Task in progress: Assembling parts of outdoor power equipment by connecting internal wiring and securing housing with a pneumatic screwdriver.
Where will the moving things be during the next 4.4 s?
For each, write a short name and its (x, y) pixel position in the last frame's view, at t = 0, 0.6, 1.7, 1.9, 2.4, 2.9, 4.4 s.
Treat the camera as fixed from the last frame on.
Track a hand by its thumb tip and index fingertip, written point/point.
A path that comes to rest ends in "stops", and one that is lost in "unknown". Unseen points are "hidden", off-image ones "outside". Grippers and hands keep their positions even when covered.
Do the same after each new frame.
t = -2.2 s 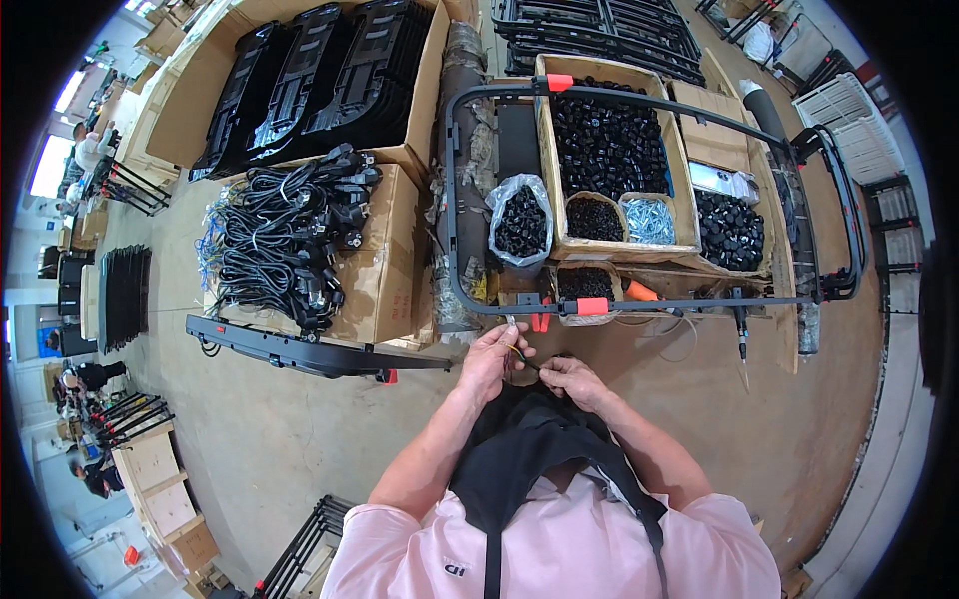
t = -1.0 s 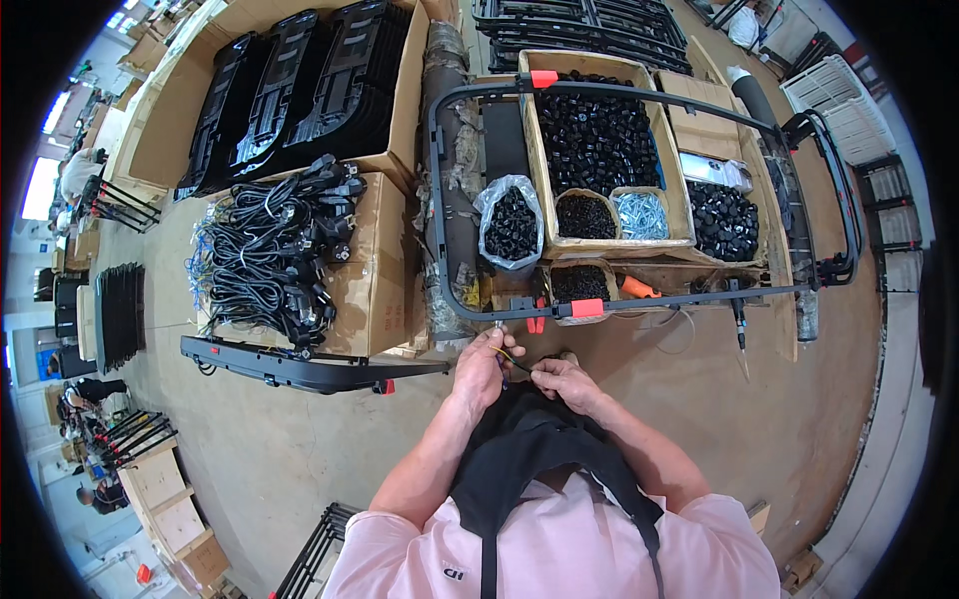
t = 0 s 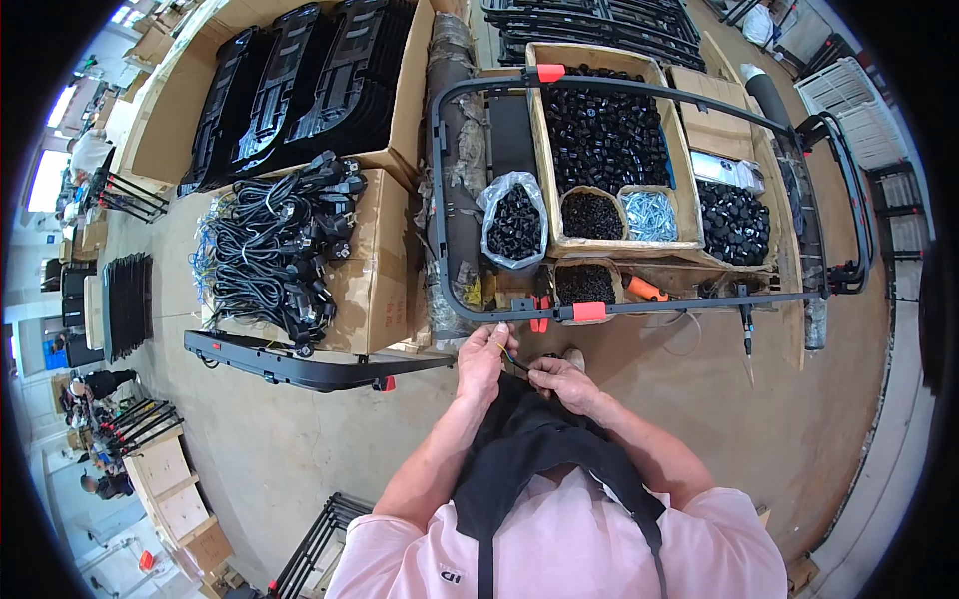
black power cord with colored wire ends: (518, 364) (511, 372) (511, 349) (513, 346) (498, 349) (499, 336) (489, 281)
left hand: (502, 326)/(510, 331) (504, 336)/(512, 341) (511, 388)/(510, 370) (516, 392)/(522, 393) (487, 389)/(501, 396) (495, 367)/(504, 362) (506, 324)/(511, 326)
right hand: (530, 374)/(527, 378) (522, 383)/(518, 387) (512, 354)/(504, 354) (511, 353)/(511, 350) (496, 292)/(508, 295) (516, 237)/(518, 246) (478, 248)/(487, 252)

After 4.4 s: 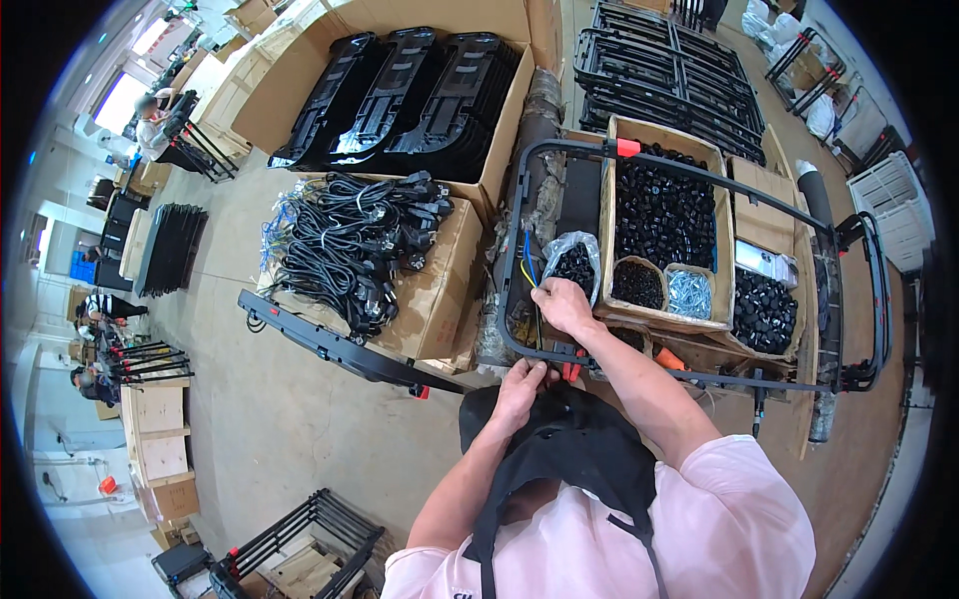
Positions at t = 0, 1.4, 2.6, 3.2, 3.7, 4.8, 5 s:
black power cord with colored wire ends: (538, 322) (541, 317) (552, 337) (552, 341) (556, 333) (527, 375) (525, 374)
left hand: (544, 364)/(548, 367) (544, 361)/(547, 364) (545, 359)/(547, 363) (541, 374)/(546, 382) (535, 381)/(538, 377) stops
right hand: (535, 291)/(541, 296) (570, 257)/(580, 251) (567, 370)/(561, 371) (549, 374)/(543, 372) (542, 376)/(537, 368) (536, 377)/(532, 372) (533, 376)/(533, 370)

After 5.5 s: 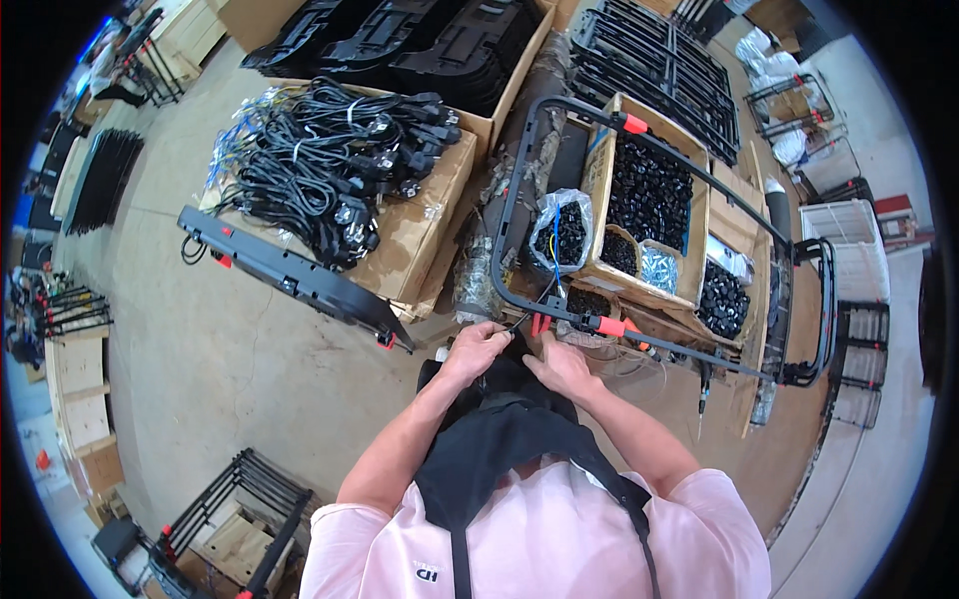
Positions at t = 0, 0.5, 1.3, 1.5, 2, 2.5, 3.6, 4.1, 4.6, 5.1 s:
black power cord with colored wire ends: (527, 316) (527, 320) (512, 311) (505, 309) (515, 286) (535, 268) (536, 269) (543, 270) stops
red-handled pliers: (541, 319) (537, 335) (530, 368) (532, 367) (541, 373) (532, 357) (535, 347) (549, 328) (538, 327) (538, 327)
black vented plastic housing cover: (307, 33) (307, 33) (307, 33) (307, 33) (307, 33) (307, 33) (307, 33) (307, 33) (307, 33) (332, 0)
left hand: (508, 335)/(507, 337) (514, 343)/(516, 348) (509, 337)/(509, 344) (504, 335)/(501, 333) (506, 323)/(507, 322) (543, 284)/(520, 278) (545, 276)/(524, 276) (530, 274)/(510, 275) (536, 230)/(531, 220) (299, 57)/(293, 45)
right hand: (526, 358)/(538, 339) (524, 328)/(531, 330) (531, 397)/(546, 359) (534, 400)/(547, 353) (527, 401)/(551, 351) (518, 378)/(540, 334) (525, 380)/(539, 342) (510, 328)/(519, 326) (525, 343)/(525, 341) (606, 405)/(603, 401)

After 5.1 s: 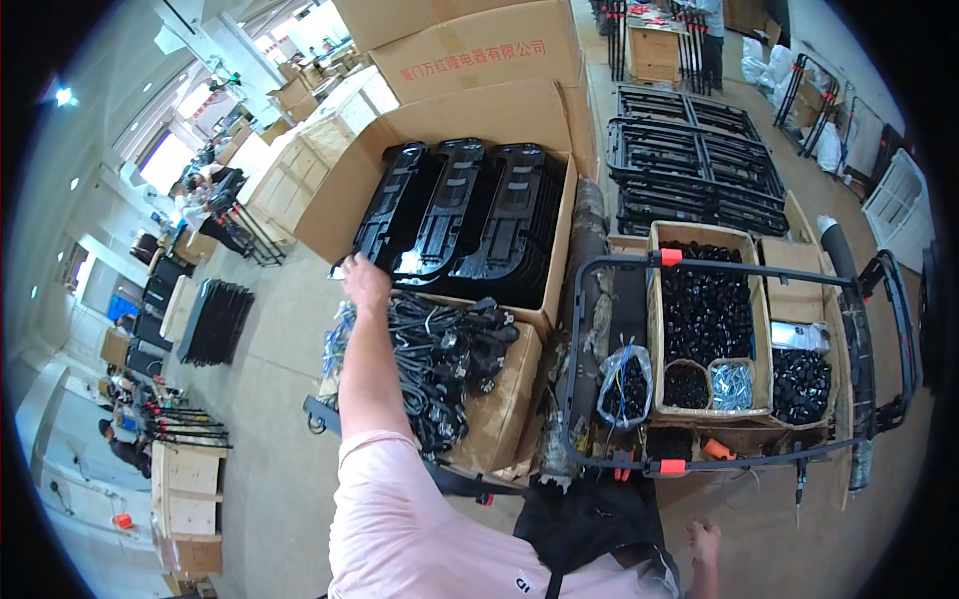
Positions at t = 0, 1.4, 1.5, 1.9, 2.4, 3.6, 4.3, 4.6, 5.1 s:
black vented plastic housing cover: (387, 208) (600, 357) (597, 357) (600, 359) (595, 347) stops
orange pneumatic screwdriver: (718, 449) (718, 449) (718, 449) (718, 449) (718, 449) (755, 482) (804, 509) (819, 513) (811, 455)
handful of small black screws: hidden hidden hidden hidden hidden hidden (669, 450) (678, 446) (686, 417)
left hand: (375, 270)/(367, 259) (577, 446)/(554, 421) (575, 447)/(553, 423) (568, 442)/(548, 418) (678, 448)/(684, 442) (673, 454)/(663, 459) (683, 444)/(677, 452) (696, 440)/(689, 449) (694, 392)/(700, 402)
right hand: (695, 526)/(694, 521) (613, 386)/(611, 385) (611, 387)/(609, 387) (634, 390)/(637, 381) (708, 498)/(700, 503) (743, 473)/(738, 462) (780, 502)/(801, 483) (792, 505)/(820, 481) (784, 455)/(802, 423)

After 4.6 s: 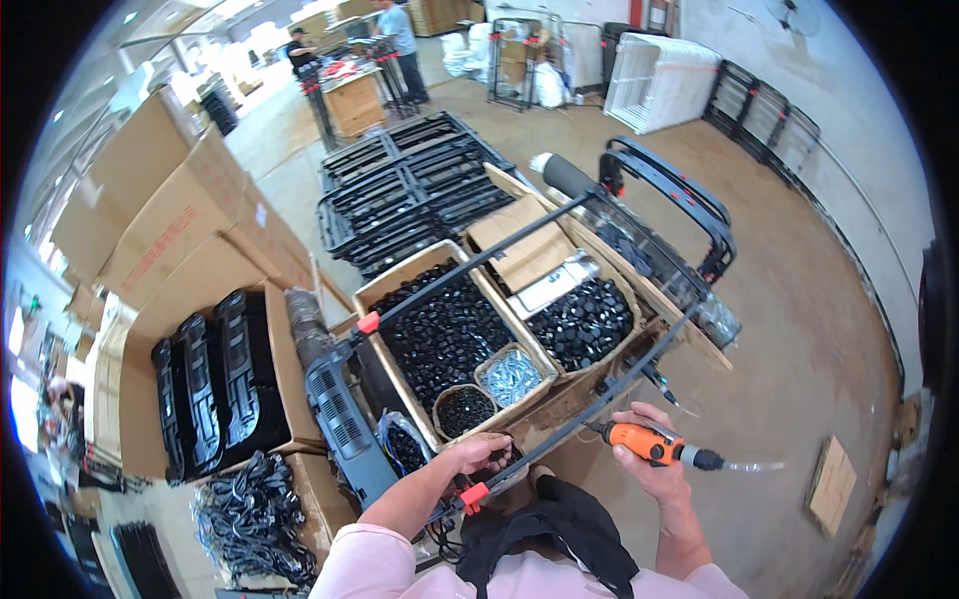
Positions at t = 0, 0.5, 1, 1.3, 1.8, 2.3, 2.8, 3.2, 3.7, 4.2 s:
orange pneumatic screwdriver: (647, 443) (576, 415) (472, 459) (442, 469) (345, 462) (309, 449) (306, 445) (308, 446) (308, 449) (382, 478)
handful of small black screws: (496, 457) (463, 443) (444, 496) (429, 492) (383, 476) (378, 462) (388, 462) (386, 463) (390, 465) (417, 493)
left hand: (509, 440)/(508, 451) (453, 420)/(466, 422) (418, 479)/(432, 476) (405, 478)/(413, 471) (359, 463)/(368, 455) (355, 454)/(366, 443) (368, 452)/(378, 443) (369, 454)/(377, 443) (371, 450)/(384, 446) (390, 478)/(404, 471)
right hand: (615, 451)/(633, 408) (555, 427)/(557, 384) (469, 468)/(453, 433) (444, 476)/(427, 443) (364, 468)/(352, 433) (331, 456)/(321, 424) (326, 452)/(317, 423) (328, 453)/(318, 432) (326, 454)/(313, 428) (402, 481)/(389, 445)

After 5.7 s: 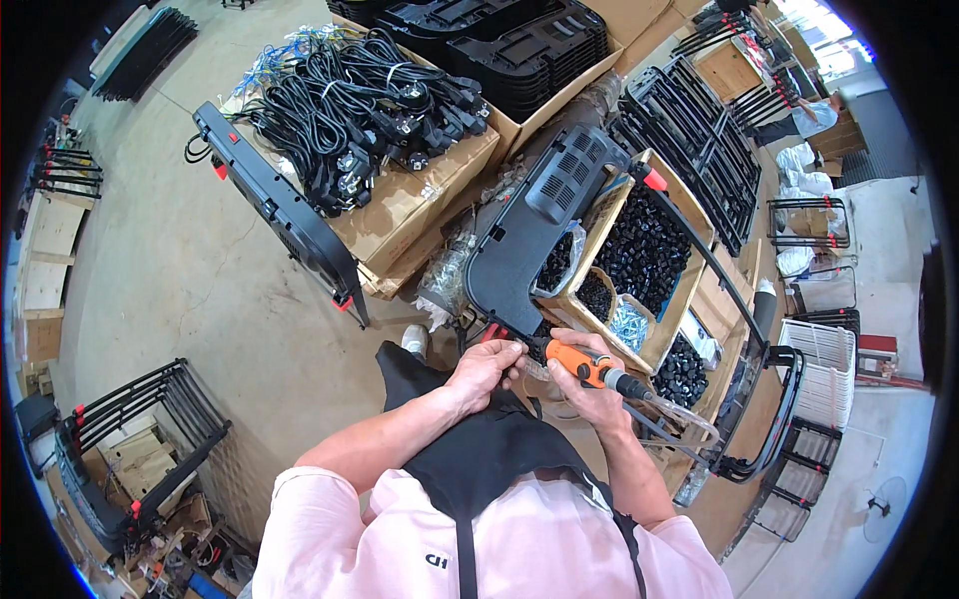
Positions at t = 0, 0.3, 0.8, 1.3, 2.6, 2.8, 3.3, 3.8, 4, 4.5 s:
orange pneumatic screwdriver: (584, 365) (591, 368) (592, 372) (562, 344) (542, 333) (544, 329) (574, 329) (573, 304) (567, 281) (538, 253)
handful of small black screws: (506, 370) (502, 363) (504, 356) (503, 359) (483, 347) (481, 339) (480, 325) (494, 308) (511, 304) (503, 318)
left hand: (518, 346)/(525, 352) (511, 336)/(520, 345) (504, 322)/(517, 330) (500, 327)/(517, 335) (482, 313)/(496, 322) (476, 304)/(490, 313) (474, 286)/(490, 297) (492, 271)/(510, 281) (501, 272)/(523, 281) (508, 286)/(523, 296)
right hand: (553, 366)/(563, 336) (559, 366)/(576, 331) (559, 374)/(579, 337) (530, 345)/(545, 307) (513, 336)/(521, 306) (514, 333)/(529, 298) (536, 329)/(558, 289) (538, 309)/(561, 269) (534, 284)/(557, 247) (507, 260)/(523, 228)

